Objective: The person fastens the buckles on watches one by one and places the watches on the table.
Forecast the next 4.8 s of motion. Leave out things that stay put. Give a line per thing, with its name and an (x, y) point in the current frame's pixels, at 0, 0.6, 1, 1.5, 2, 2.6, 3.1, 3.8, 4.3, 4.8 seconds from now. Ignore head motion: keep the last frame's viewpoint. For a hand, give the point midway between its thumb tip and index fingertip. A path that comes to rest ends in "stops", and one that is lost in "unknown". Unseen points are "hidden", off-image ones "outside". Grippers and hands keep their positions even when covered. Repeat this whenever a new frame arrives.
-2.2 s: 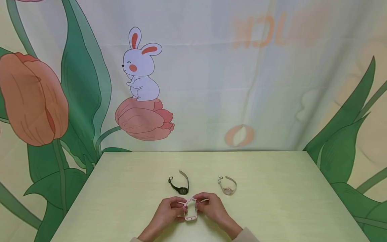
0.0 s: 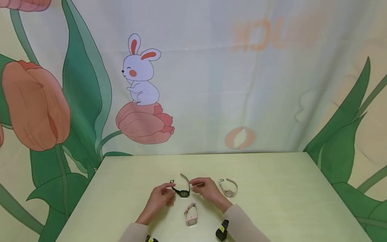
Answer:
black watch: (182, 189) (182, 189) (182, 192) (183, 192) (185, 190) (190, 187) (195, 187) (202, 186) (207, 183) (208, 184)
left hand: (173, 181) (174, 183) (174, 185) (174, 186) (177, 179) (176, 168) (182, 168) (187, 164) (192, 165) (195, 165)
right hand: (187, 179) (186, 181) (187, 184) (187, 183) (189, 178) (197, 171) (202, 167) (206, 165) (212, 163) (213, 163)

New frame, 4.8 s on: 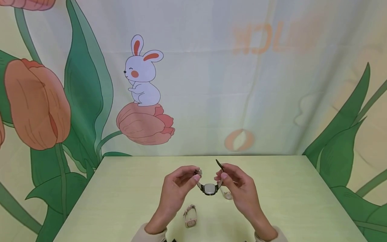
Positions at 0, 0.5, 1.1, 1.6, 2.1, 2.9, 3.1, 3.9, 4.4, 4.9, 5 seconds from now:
left hand: (195, 167) (196, 166) (198, 167) (199, 168) (203, 173) (195, 168) (193, 167) (197, 171) (201, 174) (203, 176) (203, 176)
right hand: (214, 165) (213, 167) (209, 172) (208, 173) (208, 174) (206, 179) (206, 180) stops

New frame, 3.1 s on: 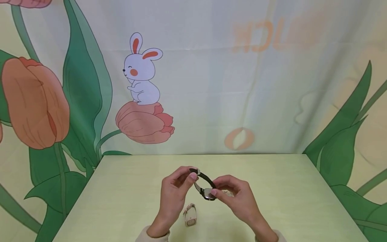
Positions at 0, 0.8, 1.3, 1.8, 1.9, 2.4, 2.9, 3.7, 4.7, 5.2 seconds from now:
left hand: (193, 166) (197, 170) (200, 173) (203, 175) stops

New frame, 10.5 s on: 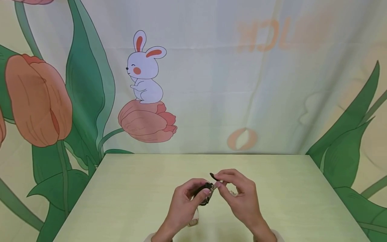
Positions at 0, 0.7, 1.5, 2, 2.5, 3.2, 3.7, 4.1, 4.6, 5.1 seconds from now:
right hand: (209, 175) (213, 179) (210, 182) (208, 177) (211, 177) (209, 179) (207, 178) (207, 179) (207, 179) (209, 176)

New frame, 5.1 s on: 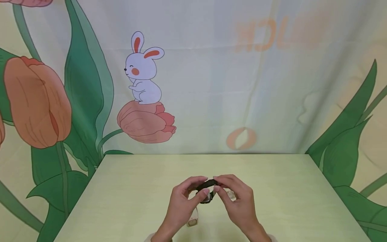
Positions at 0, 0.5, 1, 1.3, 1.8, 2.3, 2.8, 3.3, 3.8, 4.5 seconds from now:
black watch: (206, 190) (207, 187) (208, 191) (208, 192) (209, 190) (208, 191) (208, 191) (209, 194) (208, 191) (197, 185)
left hand: (203, 177) (197, 181) (197, 181) (199, 183) (198, 180) (200, 181) (200, 180) (202, 181) (199, 178) (189, 175)
right hand: (208, 177) (210, 175) (206, 183) (205, 183) (206, 182) (206, 183) (205, 181) (205, 182) (207, 179) (197, 173)

